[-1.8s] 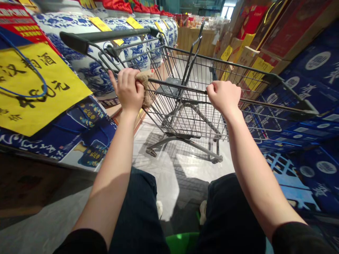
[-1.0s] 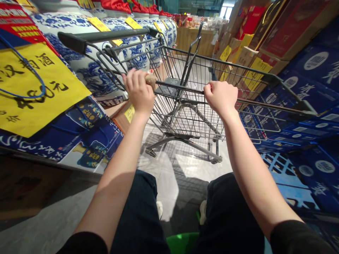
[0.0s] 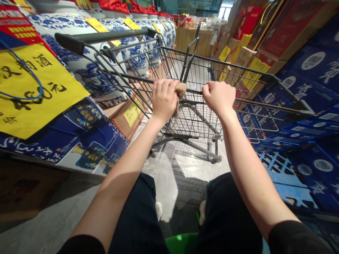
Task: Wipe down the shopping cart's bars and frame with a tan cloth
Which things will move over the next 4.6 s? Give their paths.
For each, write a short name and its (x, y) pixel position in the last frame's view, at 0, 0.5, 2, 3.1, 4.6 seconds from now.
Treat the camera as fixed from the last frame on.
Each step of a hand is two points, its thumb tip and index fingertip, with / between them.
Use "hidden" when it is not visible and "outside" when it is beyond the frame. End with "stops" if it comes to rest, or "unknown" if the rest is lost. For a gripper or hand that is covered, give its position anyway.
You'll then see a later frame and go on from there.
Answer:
tan cloth: (180, 92) (144, 88) (165, 95) (160, 91) (160, 95)
left hand: (174, 95)/(181, 80) (142, 82)/(141, 74) (160, 88)/(165, 79) (149, 86)/(154, 79) (153, 86)/(155, 80)

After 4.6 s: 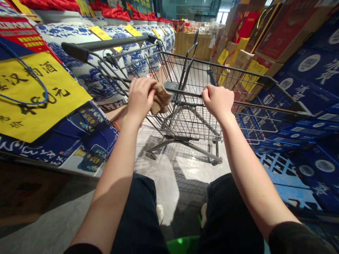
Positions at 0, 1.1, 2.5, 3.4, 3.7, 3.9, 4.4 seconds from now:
tan cloth: (160, 98) (156, 95) (172, 94) (182, 100) (142, 92) (160, 92) (144, 92)
left hand: (153, 90)/(156, 84) (151, 90)/(156, 85) (163, 86)/(167, 85) (176, 89)/(179, 88) (136, 78)/(138, 79) (158, 85)/(159, 83) (138, 81)/(141, 80)

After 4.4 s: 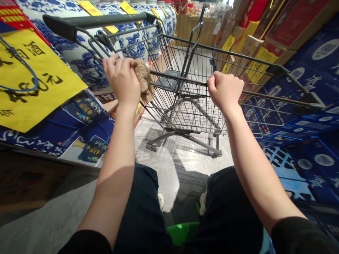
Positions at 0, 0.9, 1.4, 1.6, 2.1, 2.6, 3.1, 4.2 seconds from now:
tan cloth: (144, 80) (180, 88) (141, 77) (167, 86) (142, 80) (145, 80) (186, 91) (160, 83)
left hand: (136, 66)/(139, 66) (172, 79)/(176, 73) (137, 67)/(138, 64) (159, 78)/(164, 67) (131, 67)/(133, 65) (135, 69)/(142, 64) (177, 80)/(183, 76) (160, 74)/(164, 65)

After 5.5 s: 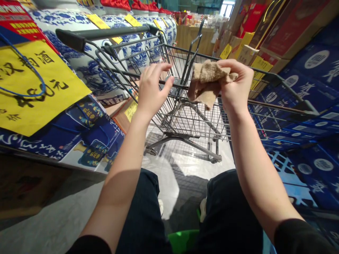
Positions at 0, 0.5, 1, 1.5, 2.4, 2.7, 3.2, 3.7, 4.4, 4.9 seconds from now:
tan cloth: (208, 81) (194, 86) (195, 90) (252, 95) (270, 108) (289, 113) (288, 113) (313, 118) (299, 119) (301, 120)
black wire shopping cart: (193, 94) (193, 94) (193, 94) (194, 95) (206, 97) (207, 97) (205, 97) stops
left hand: (174, 78)/(174, 62) (161, 82)/(162, 78) (165, 83)/(165, 85) (166, 86)/(166, 85) (256, 97)/(234, 103) (255, 98)/(235, 104) stops
right hand: (214, 74)/(212, 71) (198, 91)/(197, 87) (196, 97)/(190, 95) (247, 104)/(246, 103) (263, 116)/(263, 112) (274, 119)/(273, 115) (285, 119)/(286, 117) (296, 123)/(298, 120) (295, 120)/(304, 116) (296, 121)/(299, 118)

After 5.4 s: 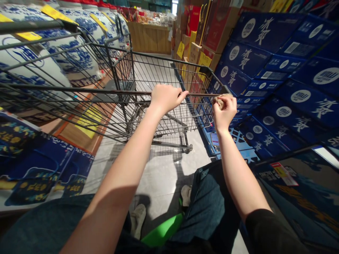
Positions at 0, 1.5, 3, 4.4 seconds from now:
tan cloth: (221, 101) (216, 99) (213, 100) (222, 103)
right hand: (219, 103)/(219, 99) (210, 104)/(210, 101) (204, 105)/(203, 101) (217, 105)/(217, 101)

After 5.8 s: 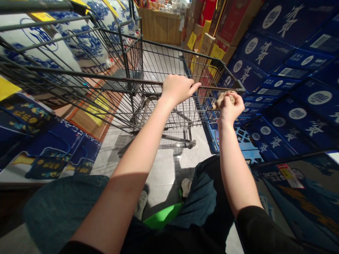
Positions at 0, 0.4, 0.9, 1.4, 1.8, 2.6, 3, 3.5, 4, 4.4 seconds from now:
tan cloth: (222, 99) (232, 98) (220, 98) (232, 99) (218, 99) (212, 98) (217, 98) (222, 99) (214, 95) (235, 97)
right hand: (227, 98)/(227, 96) (232, 97)/(234, 94) (226, 95)/(229, 93) (230, 97)/(232, 94) (223, 96)/(224, 94) (215, 98)/(215, 95) (217, 98)/(217, 95) (217, 99)/(217, 95) (210, 100)/(209, 97) (225, 100)/(224, 99)

